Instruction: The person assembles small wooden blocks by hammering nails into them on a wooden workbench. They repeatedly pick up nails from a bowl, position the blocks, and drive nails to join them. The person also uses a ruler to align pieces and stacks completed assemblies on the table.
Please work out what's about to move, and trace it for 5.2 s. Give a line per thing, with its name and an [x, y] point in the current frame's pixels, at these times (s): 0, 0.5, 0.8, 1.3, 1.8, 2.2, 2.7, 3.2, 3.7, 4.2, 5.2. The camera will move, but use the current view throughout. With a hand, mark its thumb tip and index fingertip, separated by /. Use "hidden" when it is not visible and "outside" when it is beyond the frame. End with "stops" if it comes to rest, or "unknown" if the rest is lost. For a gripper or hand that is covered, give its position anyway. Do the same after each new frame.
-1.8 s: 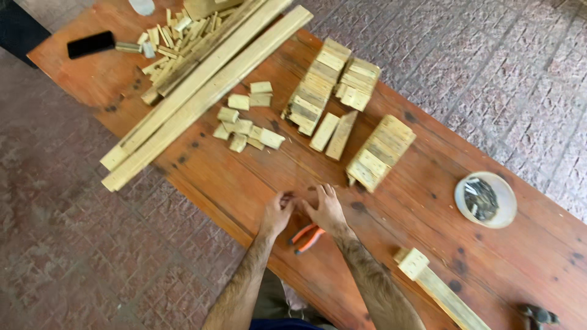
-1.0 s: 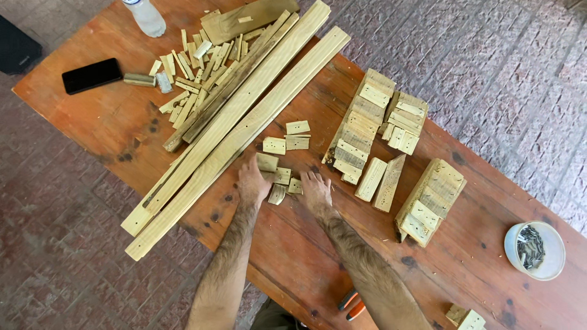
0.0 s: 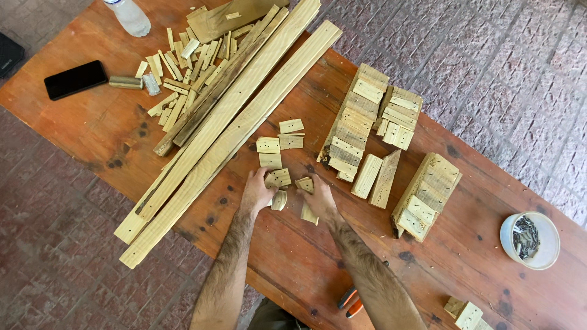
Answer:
bunch of small wooden blocks: [290, 188] [292, 192] [294, 192] [331, 214] [398, 275] [416, 284] [416, 279] [408, 272] [413, 274] [421, 278] [410, 275]
small square wooden block: hidden hidden hidden hidden hidden hidden [447, 325] [447, 325] [426, 306] outside outside
wooden slat with end block: [473, 320] [473, 320] [473, 320] [473, 320] [473, 320] [473, 320] [473, 320] [473, 320] [473, 320] [473, 320] outside
left hand: [279, 190]/[270, 169] [287, 195]/[276, 172] [291, 199]/[280, 176] [337, 209]/[327, 198] [413, 273]/[393, 258] [417, 282]/[406, 278] [421, 277]/[400, 263] [411, 279]/[406, 264] [414, 303]/[421, 283] [436, 308]/[443, 295] outside/[477, 304]
right hand: [293, 197]/[301, 179] [283, 192]/[292, 187] [287, 193]/[296, 190] [328, 200]/[334, 201] [401, 256]/[406, 255] [432, 287]/[439, 277] [426, 294]/[444, 276] [421, 273]/[431, 260] [412, 300]/[418, 284] [473, 321]/[476, 308] outside/[492, 316]

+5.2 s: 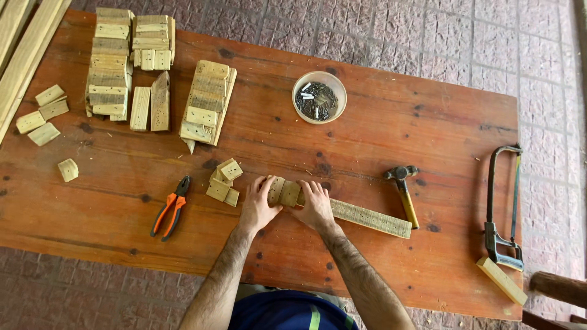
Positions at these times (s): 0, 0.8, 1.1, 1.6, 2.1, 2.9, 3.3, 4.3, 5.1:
small metal nail: hidden hidden hidden hidden hidden hidden [321, 107] [319, 163] [334, 185]
left hand: [280, 208]/[273, 176] [281, 208]/[274, 180] [280, 200]/[271, 180] [290, 159]/[290, 151] [315, 117]/[317, 109] [319, 119]/[317, 110] [324, 112]/[325, 103] [317, 167]/[320, 165] [335, 190]/[336, 185]
right hand: [286, 212]/[297, 180] [286, 213]/[297, 182] [287, 210]/[298, 178] [316, 160]/[322, 152] [332, 119]/[333, 109] [323, 115]/[323, 109] [325, 112]/[325, 104] [344, 183]/[349, 173] [395, 182]/[405, 176]

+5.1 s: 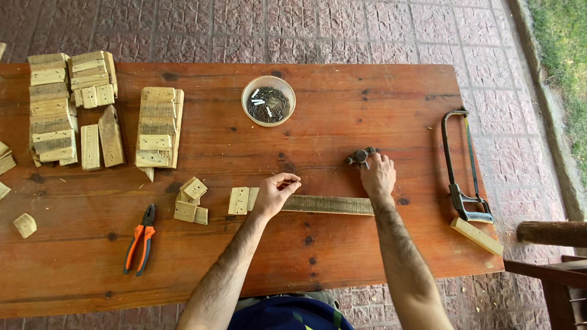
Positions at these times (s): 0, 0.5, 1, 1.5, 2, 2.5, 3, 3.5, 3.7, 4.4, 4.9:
hammer with yellow handle: [370, 170] [367, 169] [335, 163] [303, 178] [304, 188] [305, 191] [306, 193] [289, 200] [283, 200] [295, 190] [287, 201]
small metal nail: [297, 182] [301, 177] [291, 169] [242, 195] [257, 200] [257, 200] [258, 199] [259, 200] [259, 200] hidden hidden
left hand: [299, 185]/[299, 180] [304, 179]/[303, 177] [293, 171]/[293, 168] [243, 199]/[243, 195] [257, 200]/[257, 200] [257, 199]/[257, 200] [259, 199]/[258, 199] [260, 201]/[258, 200] [260, 202]/[257, 200] [262, 209]/[252, 187] [262, 217]/[263, 188]
right hand: [360, 166]/[367, 159] [357, 168]/[366, 163] [329, 161]/[333, 162] [284, 178]/[296, 182] [283, 189]/[295, 194] [288, 191]/[298, 197] [287, 195]/[299, 200] [271, 204]/[282, 200] [264, 205]/[277, 200] [275, 194]/[288, 191] [269, 206]/[281, 201]

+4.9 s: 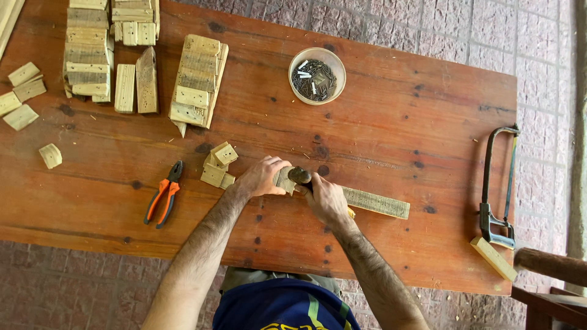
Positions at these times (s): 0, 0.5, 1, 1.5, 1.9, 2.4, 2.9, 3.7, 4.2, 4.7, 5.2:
left hand: [284, 195]/[290, 167] [285, 195]/[292, 167] [285, 195]/[292, 167] [286, 195]/[292, 167] [286, 194]/[292, 165] [287, 193]/[292, 165] [287, 194]/[293, 166] [284, 192]/[288, 163] [283, 186]/[288, 169] [284, 192]/[297, 155] [275, 188]/[280, 159]
right hand: [298, 187]/[310, 185] [295, 188]/[306, 186] [292, 186]/[303, 186] [290, 189]/[302, 187] [287, 187]/[302, 188] [285, 185]/[301, 187] [284, 183]/[300, 187] [298, 179]/[310, 192] stops

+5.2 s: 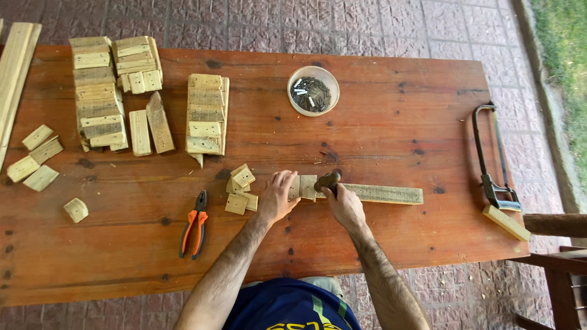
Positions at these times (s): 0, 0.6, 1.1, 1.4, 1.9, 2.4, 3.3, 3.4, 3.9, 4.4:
hammer with yellow handle: [332, 187] [303, 187] [327, 193] [352, 187] [374, 161] [369, 158] [374, 159] stops
small square wooden block: [250, 202] [246, 203] [273, 199] [305, 191] [336, 186] [333, 187] [332, 189] stops
small metal nail: hidden hidden hidden hidden hidden hidden [321, 165] [321, 165] [324, 165] [331, 185]
left hand: [298, 199]/[297, 171] [248, 210]/[234, 190] [280, 210]/[269, 188] [307, 206]/[300, 180] [325, 203]/[327, 171] [322, 204]/[323, 179] stops
right hand: [323, 187]/[332, 199] [292, 189]/[306, 196] [317, 194]/[327, 205] [343, 190]/[354, 196] [359, 169]/[364, 156] [358, 164]/[361, 153] [353, 160]/[354, 144] [340, 161]/[338, 148] [323, 164]/[326, 159] [331, 189]/[328, 186]

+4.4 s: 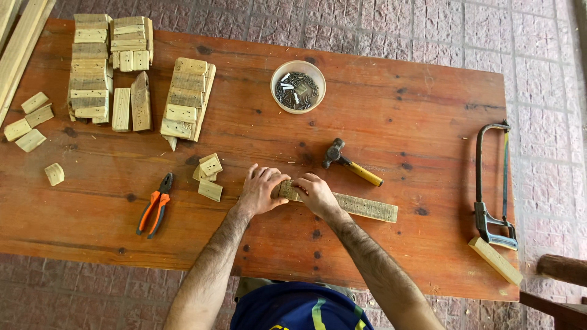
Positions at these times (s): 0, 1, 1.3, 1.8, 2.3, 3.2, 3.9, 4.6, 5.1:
hammer with yellow handle: [349, 164] [349, 164] [349, 164] [349, 164] [348, 164] [333, 175] [306, 190] [313, 187] [311, 189]
left hand: [288, 201]/[288, 177] [289, 201]/[287, 177] [288, 201]/[287, 178] [289, 202]/[286, 178] [291, 194]/[288, 184] [294, 188]/[291, 187] [291, 190]/[288, 184] [292, 194]/[289, 187] [291, 201]/[289, 173]
right hand: [295, 189]/[293, 185] [287, 190]/[286, 182] [287, 192]/[286, 183] [288, 192]/[288, 183] [340, 166]/[345, 153] [323, 180]/[334, 178] [304, 199]/[312, 192] [312, 197]/[319, 190] [308, 199]/[316, 192]

